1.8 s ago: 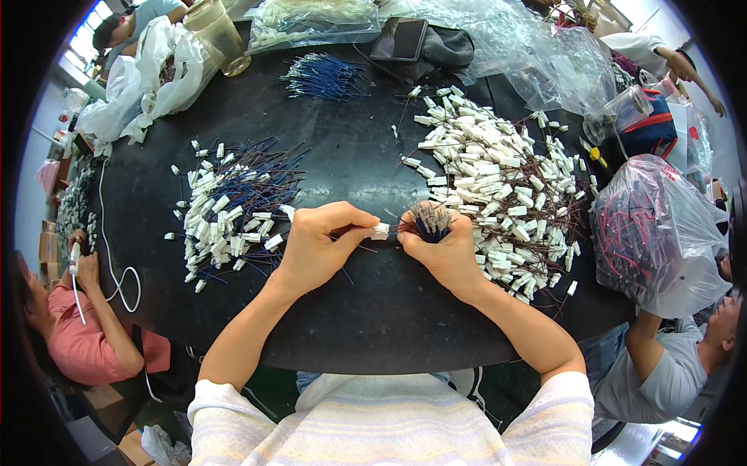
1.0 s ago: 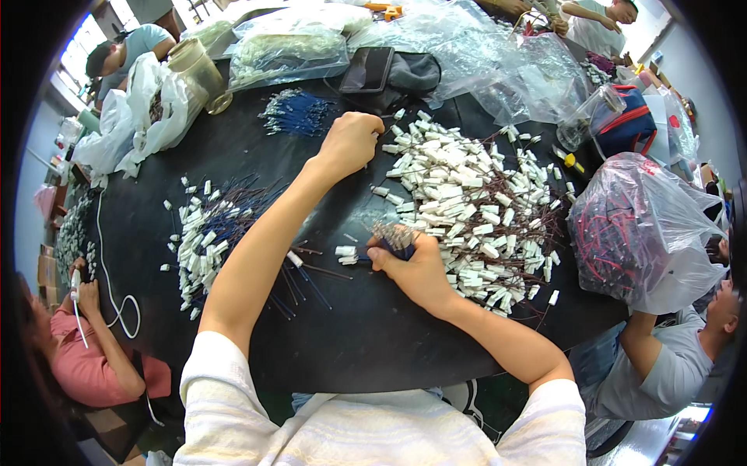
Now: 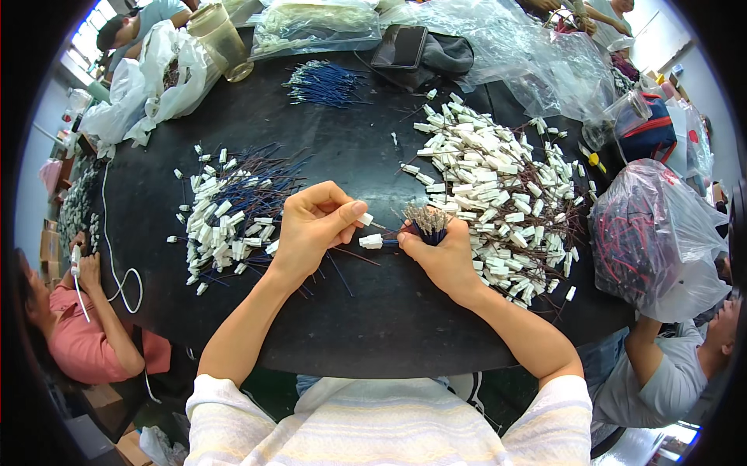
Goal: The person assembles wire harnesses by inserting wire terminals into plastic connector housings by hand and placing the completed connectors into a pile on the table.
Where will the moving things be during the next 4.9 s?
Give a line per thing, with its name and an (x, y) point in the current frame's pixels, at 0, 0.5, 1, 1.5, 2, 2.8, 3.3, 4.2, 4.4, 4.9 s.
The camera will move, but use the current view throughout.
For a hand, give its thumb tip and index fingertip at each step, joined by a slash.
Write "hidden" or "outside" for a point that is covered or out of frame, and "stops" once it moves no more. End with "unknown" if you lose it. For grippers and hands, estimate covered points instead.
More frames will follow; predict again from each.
bundle of blue wires with metal terminals: (428, 225) (433, 226) (422, 222) (426, 226) (427, 230) (432, 230) (429, 233) (439, 227) (416, 237) (440, 219)
white connector with brown wire: (364, 218) (380, 230) (367, 231) (368, 241) (368, 251) (372, 248) (368, 251) hidden hidden hidden
white connector with brown wire: (410, 169) (410, 169) (393, 189) (375, 210) (382, 226) (384, 234) (385, 237) hidden hidden hidden
left hand: (362, 204)/(355, 214) (382, 218)/(370, 231) (407, 174)/(412, 164) (374, 212)/(381, 204) (378, 227)/(385, 219) (380, 234)/(386, 225) (381, 235)/(391, 229) (268, 208)/(274, 189) (283, 167)/(294, 141) (377, 201)/(378, 193)

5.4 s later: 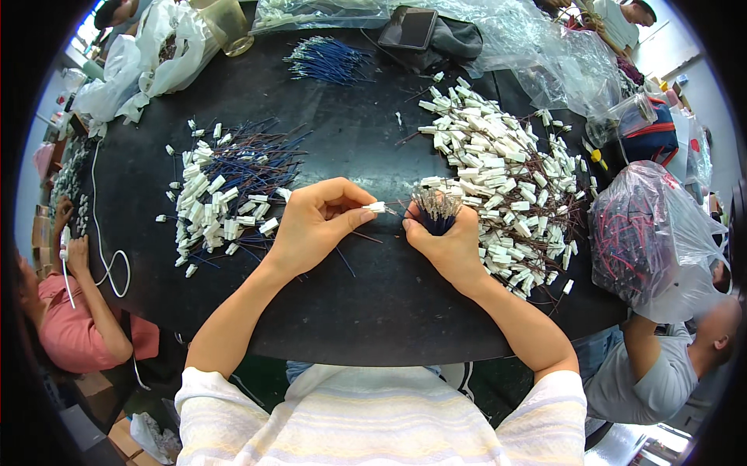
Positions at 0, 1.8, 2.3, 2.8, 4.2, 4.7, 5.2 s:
bundle of blue wires with metal terminals: (437, 211) (427, 219) (416, 223) (423, 209) (431, 212) (431, 214) (431, 204)
white connector with brown wire: (375, 207) (378, 240) (376, 246) (377, 230) (377, 233) (381, 242) (378, 242)
white connector with brown wire: hidden (369, 214) (382, 215) (377, 213) (373, 224) (377, 233) (376, 230)
white connector with brown wire: hidden (416, 139) (416, 139) (395, 146) (372, 204) (386, 222) (382, 216)
left hand: (368, 214)/(371, 205) (363, 222)/(365, 210) (373, 216)/(379, 202) (399, 146)/(401, 137) (365, 206)/(365, 200) (376, 222)/(379, 217) (400, 174)/(405, 161)
right hand: (407, 222)/(411, 216) (399, 232)/(406, 229) (396, 232)/(398, 229) (402, 222)/(405, 225) (401, 226)/(404, 221) (401, 229)/(404, 221) (410, 215)/(406, 221)

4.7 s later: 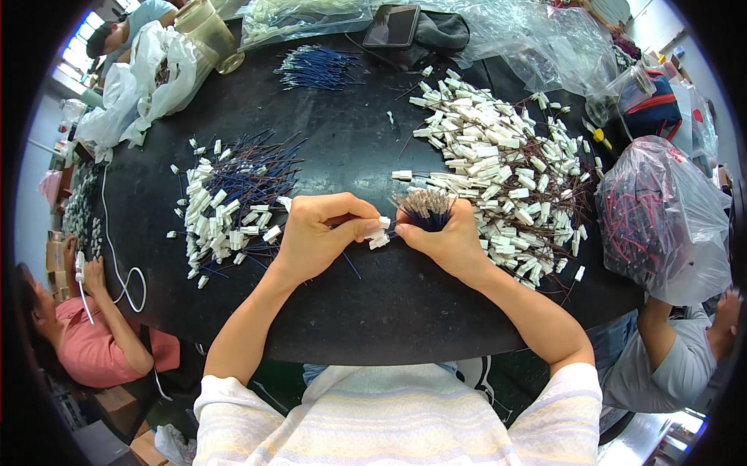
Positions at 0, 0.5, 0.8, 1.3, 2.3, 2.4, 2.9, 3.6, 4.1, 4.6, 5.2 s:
bundle of blue wires with metal terminals: (427, 211) (425, 201) (427, 199) (421, 208) (405, 248) (405, 259) (423, 212) (421, 217) (423, 212) (402, 252) (410, 242)
white connector with brown wire: (375, 234) (373, 232) (378, 218) hidden hidden hidden hidden hidden hidden hidden hidden
white connector with brown wire: (382, 223) (378, 217) (383, 205) hidden hidden hidden hidden hidden hidden hidden hidden
white connector with brown wire: (402, 175) (400, 180) (373, 192) (366, 204) hidden hidden hidden hidden hidden hidden hidden
white connector with brown wire: hidden hidden hidden hidden (414, 194) (414, 194) (356, 211) (354, 210) (371, 224) hidden hidden
left hand: (372, 224)/(375, 218) (394, 173)/(398, 160) (368, 198)/(368, 191) (357, 211)/(362, 199) (368, 197)/(376, 183) (396, 198)/(406, 182) (357, 221)/(356, 207) (349, 215)/(349, 208) (361, 230)/(365, 221) (346, 198)/(364, 186) (440, 186)/(445, 170)
right hand: (398, 228)/(401, 221) (405, 214)/(402, 220) (404, 215)/(404, 218) (397, 217)/(397, 218) (398, 255)/(394, 248) (400, 260)/(390, 250) (394, 226)/(402, 228) (393, 233)/(403, 231) (395, 227)/(398, 225) (392, 263)/(387, 250) (394, 257)/(394, 246)

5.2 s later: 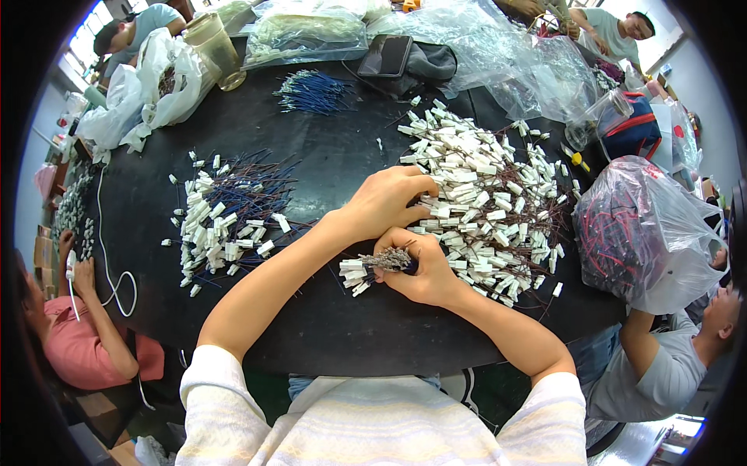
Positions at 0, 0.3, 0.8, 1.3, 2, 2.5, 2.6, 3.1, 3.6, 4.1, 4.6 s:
bundle of blue wires with metal terminals: (394, 260) (409, 236) (413, 230) (405, 232) (409, 232) (409, 228) (408, 232) (406, 225) (393, 249) (389, 268) (421, 234)
white connector with brown wire: (427, 200) (401, 210) (353, 223) (357, 233) (363, 243) hidden hidden hidden hidden hidden hidden
white connector with brown wire: hidden hidden hidden hidden hidden hidden hidden hidden hidden (451, 180) (352, 236)
left hand: (423, 209)/(429, 194) (393, 210)/(387, 206) (344, 227)/(352, 217) (345, 235)/(356, 227) (351, 241)/(362, 233) (363, 250)/(361, 214) (377, 265)/(381, 194) (340, 250)/(356, 224) (241, 190)/(256, 146) (450, 188)/(450, 176) (350, 241)/(355, 230)
right hand: (379, 273)/(380, 263) (386, 256)/(387, 247) (386, 246)/(390, 245) (381, 251)/(381, 244) (383, 250)/(385, 245) (381, 245)/(383, 239) (380, 246)/(382, 239) (380, 237)/(375, 234) (371, 256)/(370, 250) (375, 278)/(372, 270) (391, 242)/(392, 239)

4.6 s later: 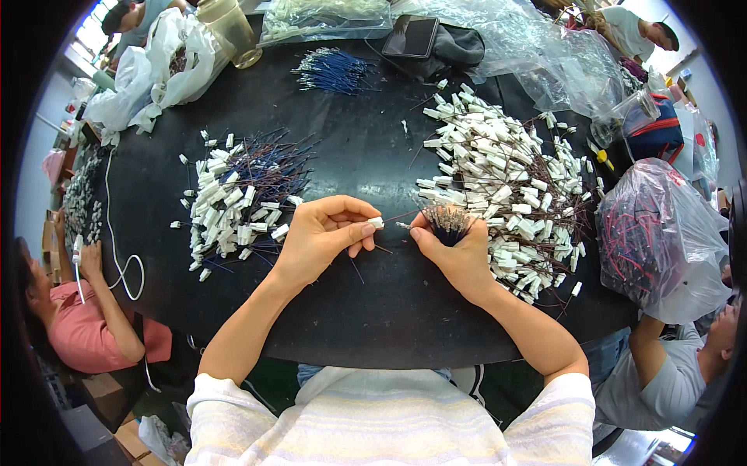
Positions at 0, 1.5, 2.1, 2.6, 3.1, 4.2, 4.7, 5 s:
bundle of blue wires with metal terminals: (447, 224) (426, 233) (434, 225) (435, 227) (436, 226) (429, 238) (448, 219) (455, 218)
white connector with brown wire: (375, 223) (382, 246) (391, 233) (391, 235) (391, 234) (383, 254) (395, 233) (400, 236)
white connector with brown wire: hidden (417, 186) (369, 213) (372, 217) (374, 222) (382, 247) (394, 224) (400, 227)
white connector with brown wire: hidden hidden (412, 193) (412, 193) (412, 193) (412, 193) (412, 193) (383, 193)
left hand: (373, 227)/(378, 216) (414, 190)/(417, 179) (365, 220)/(363, 211) (368, 223)/(367, 215) (373, 227)/(376, 219) (379, 217)/(382, 212) (391, 205)/(394, 189) (385, 201)/(386, 192)
right hand: (415, 231)/(416, 227) (402, 246)/(407, 249) (407, 241)/(409, 236) (407, 241)/(413, 240) (408, 240)/(409, 236) (403, 250)/(403, 248) (414, 228)/(411, 223) (420, 222)/(419, 226)

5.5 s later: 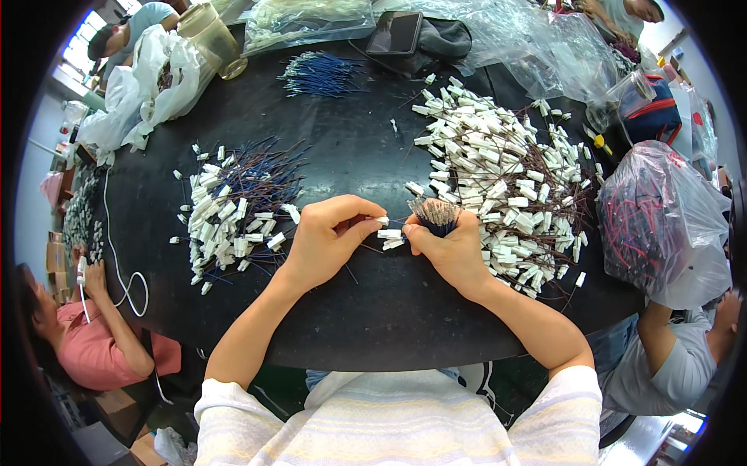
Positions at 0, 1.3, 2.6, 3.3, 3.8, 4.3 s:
bundle of blue wires with metal terminals: (437, 217) (437, 216) (409, 263) (430, 226) stops
white connector with brown wire: (414, 188) (379, 214) hidden hidden hidden hidden
white connector with brown wire: hidden hidden hidden (368, 216) (375, 226) (389, 236)
left hand: (373, 224)/(379, 213) (376, 219)/(380, 208) (370, 234)/(379, 228) (369, 223)/(363, 212) (366, 233)/(367, 224) (376, 241)/(384, 231)
right hand: (408, 226)/(408, 232) (409, 226)/(413, 227) (396, 262)/(395, 258) (404, 236)/(406, 234) (401, 241)/(412, 243) (402, 242)/(411, 239)

